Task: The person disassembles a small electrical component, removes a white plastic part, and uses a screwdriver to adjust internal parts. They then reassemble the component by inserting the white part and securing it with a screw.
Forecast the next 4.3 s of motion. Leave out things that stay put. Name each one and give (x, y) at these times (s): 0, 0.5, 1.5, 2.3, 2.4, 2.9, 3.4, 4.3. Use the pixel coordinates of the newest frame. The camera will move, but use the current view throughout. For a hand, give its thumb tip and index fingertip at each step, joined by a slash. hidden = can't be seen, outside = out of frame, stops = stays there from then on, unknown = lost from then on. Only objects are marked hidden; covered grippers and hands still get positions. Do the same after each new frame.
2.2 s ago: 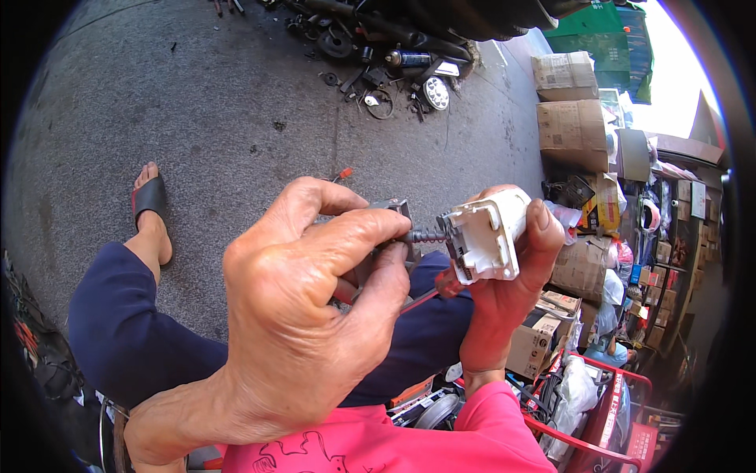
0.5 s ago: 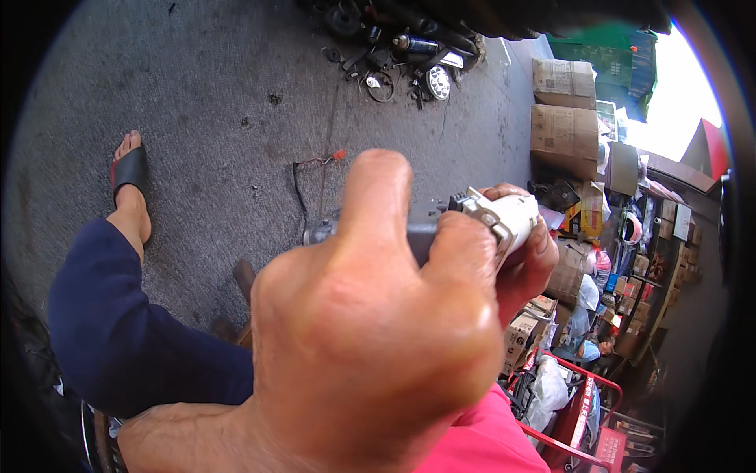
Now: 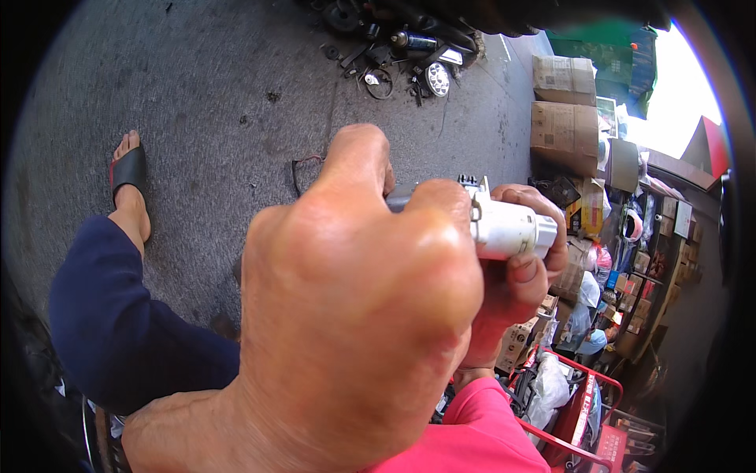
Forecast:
white plastic housing: (508, 229) (559, 271) (511, 306) (490, 316) (486, 317) (479, 324) (485, 322) (497, 332)
gray metal switch body with shaft: (399, 205) (468, 254) (442, 266) (432, 269) (431, 281) (422, 300) (437, 299) (422, 293)
spring-loaded plunger with brass plate: hidden (481, 229) (448, 228) (444, 246) (444, 255) (437, 270) (446, 257) (439, 264)
red-handled screwdriver: hidden (508, 262) (542, 277) (514, 277) (512, 276) hidden hidden hidden
left hand: (459, 227)/(480, 200) (452, 239)/(462, 218) (426, 251)/(442, 210) (434, 275)/(433, 204) (434, 282)/(435, 216) (423, 285)/(435, 234) (434, 281)/(451, 223) (415, 267)/(428, 226)
right hand: (514, 264)/(510, 186) (586, 289)/(551, 219) (513, 289)/(506, 278) (450, 282)/(468, 252) (450, 279)/(464, 252) (448, 285)/(451, 259) (454, 279)/(462, 250) (466, 286)/(475, 248)

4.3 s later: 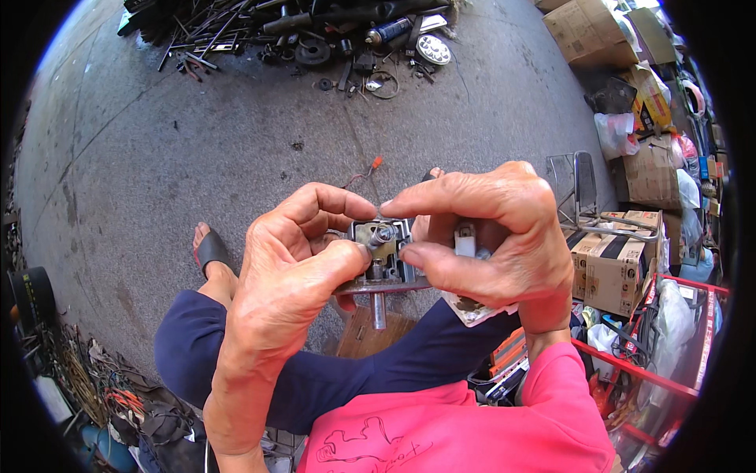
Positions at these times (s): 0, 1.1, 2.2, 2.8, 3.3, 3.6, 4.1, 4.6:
white plastic housing: (472, 290) (472, 293) (484, 271) (474, 280) (472, 295) stops
gray metal switch body with shaft: (382, 268) (383, 281) (387, 283) (383, 278) (383, 283) (387, 282) (384, 282) (377, 278)
spring-loaded plunger with brass plate: (378, 239) (397, 237) (400, 219) (396, 221) (395, 235) stops
left hand: (357, 249)/(369, 210) (364, 253)/(383, 209) (371, 228)/(366, 213) (362, 225)/(361, 216) (361, 231)/(365, 213) (365, 235)/(371, 216) (366, 248)/(375, 217) (360, 250)/(355, 199)
right hand: (420, 250)/(394, 214) (416, 238)/(415, 226) (403, 215)/(407, 214) (406, 228)/(407, 217) (419, 247)/(412, 230) (421, 247)/(413, 234) (419, 244)/(412, 232) (412, 264)/(385, 210)

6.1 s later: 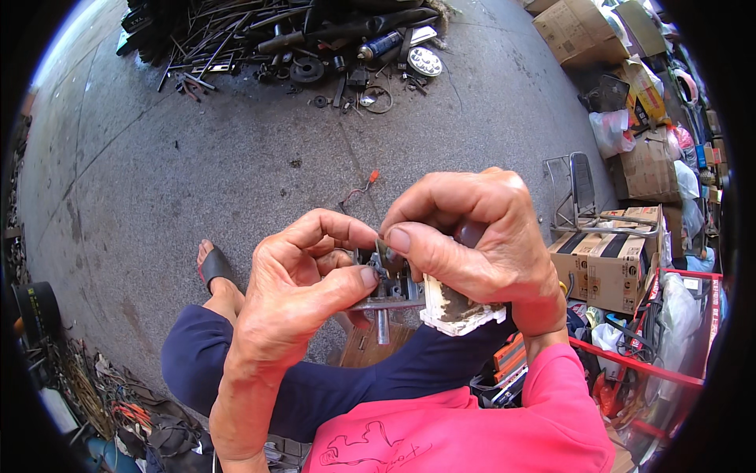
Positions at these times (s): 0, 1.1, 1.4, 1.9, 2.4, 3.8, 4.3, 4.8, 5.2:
white plastic housing: (456, 305) (462, 300) (460, 303) (457, 306) (458, 306) (440, 294) (443, 296) (453, 297) (450, 293)
gray metal switch body with shaft: (387, 289) (377, 291) (378, 293) (382, 296) (381, 296) (363, 268) (359, 274) (364, 275) (360, 265)
spring-loaded plunger with brass plate: (384, 251) (381, 245) (378, 243) (379, 244) (375, 250) (368, 221) (372, 218) (376, 221) (369, 214)
left hand: (378, 272)/(370, 236) (356, 255)/(361, 231) (357, 265)/(359, 228) (372, 275)/(363, 228) (378, 266)/(371, 224) (353, 236)/(352, 197) (352, 228)/(361, 209) (349, 226)/(362, 215) (330, 220)/(354, 209)
right hand: (396, 234)/(397, 235) (399, 244)/(403, 236) (394, 247)/(399, 235) (393, 249)/(396, 239) (396, 249)/(396, 241) (379, 248)/(376, 205) (383, 248)/(376, 201) (390, 249)/(376, 207) (387, 230)/(369, 202)

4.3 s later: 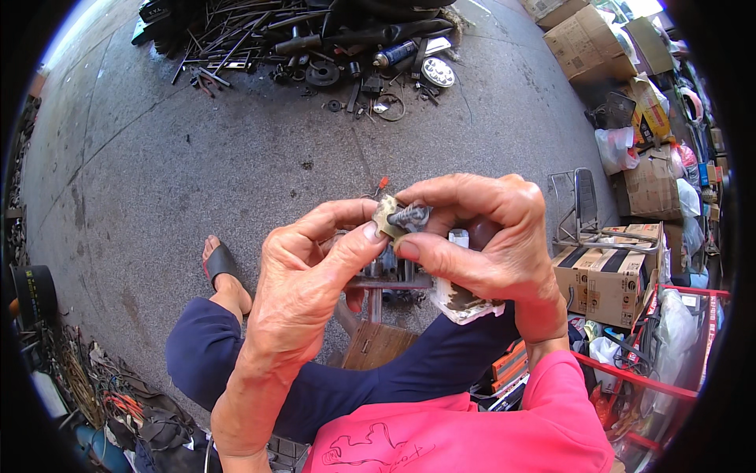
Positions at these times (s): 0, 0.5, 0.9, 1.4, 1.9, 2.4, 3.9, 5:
spring-loaded plunger with brass plate: (399, 219) (403, 222) (395, 215) (400, 215) (395, 220) (390, 221) (389, 222) (389, 237)
left hand: (382, 227)/(387, 210) (378, 225)/(386, 216) (358, 218)/(380, 210) (358, 231)/(374, 204) (359, 224)/(372, 199) (374, 240)/(376, 205) (362, 222)/(378, 207) (364, 244)/(381, 216)
right hand: (408, 248)/(403, 203) (414, 249)/(403, 209) (412, 232)/(396, 204) (421, 227)/(406, 203) (414, 233)/(409, 206) (411, 230)/(399, 206) (409, 235)/(403, 210) (404, 247)/(404, 228)

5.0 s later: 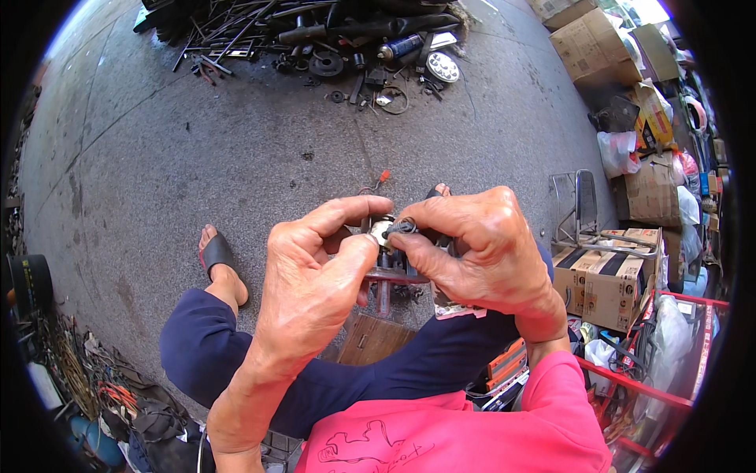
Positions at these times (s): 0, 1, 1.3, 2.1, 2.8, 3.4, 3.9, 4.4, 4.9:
white plastic housing: (455, 302) (459, 298) (447, 297) (464, 292) (459, 293) (477, 293) (460, 298) (462, 304) (469, 299)
gray metal switch body with shaft: (389, 263) (376, 248) (373, 252) (378, 250) (386, 262) (387, 260) (384, 263) (381, 270) (380, 263)
spring-loaded plunger with brass plate: (392, 231) (369, 215) (374, 219) (374, 221) (383, 232) (385, 230) (386, 233) (383, 242) (379, 238)
left hand: (367, 237)/(384, 208) (360, 223)/(368, 192) (364, 227)/(369, 193) (362, 228)/(371, 201) (373, 236)/(383, 213) (375, 243)/(382, 211) (374, 247)/(385, 214) (370, 248)/(387, 221) (364, 241)/(381, 215)
right hand: (408, 242)/(408, 221) (410, 247)/(399, 208) (399, 238)/(398, 213) (412, 230)/(405, 210) (411, 243)/(405, 220) (414, 246)/(405, 219) (411, 246)/(405, 224) (410, 253)/(398, 232) (409, 248)/(393, 224)

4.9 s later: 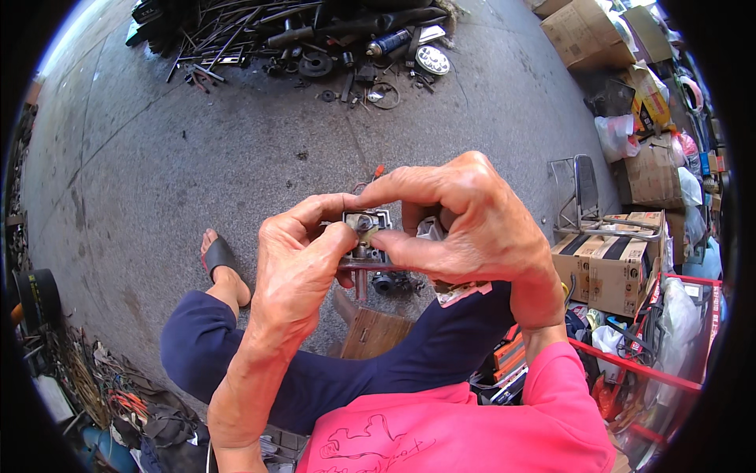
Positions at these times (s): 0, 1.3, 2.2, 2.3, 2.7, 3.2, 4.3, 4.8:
white plastic housing: (456, 284) (439, 204) (398, 205) (385, 222) (388, 227) (371, 208) (378, 214) (377, 222)
gray metal switch body with shaft: (367, 252) (376, 250) (384, 269) (382, 270) (384, 273) (377, 265) (378, 258) (374, 265)
spring-loaded plunger with brass plate: (364, 227) (368, 225) (382, 234) hidden hidden hidden hidden hidden
red-handled screwdriver: hidden hidden hidden (442, 175) (436, 184) (435, 201) (477, 222) (474, 222)
left hand: (349, 230)/(366, 205) (364, 231)/(362, 210) (381, 241)/(380, 225) (380, 240)/(381, 224) (378, 238)/(382, 224) (367, 226)/(369, 214) (362, 227)/(360, 210) (364, 228)/(363, 211)
right hand: (392, 235)/(375, 212) (404, 117)/(407, 93) (379, 114)/(384, 105) (367, 133)/(377, 116) (358, 155)/(367, 129) (361, 213)/(358, 157) (424, 234)/(380, 173) (404, 245)/(373, 184)

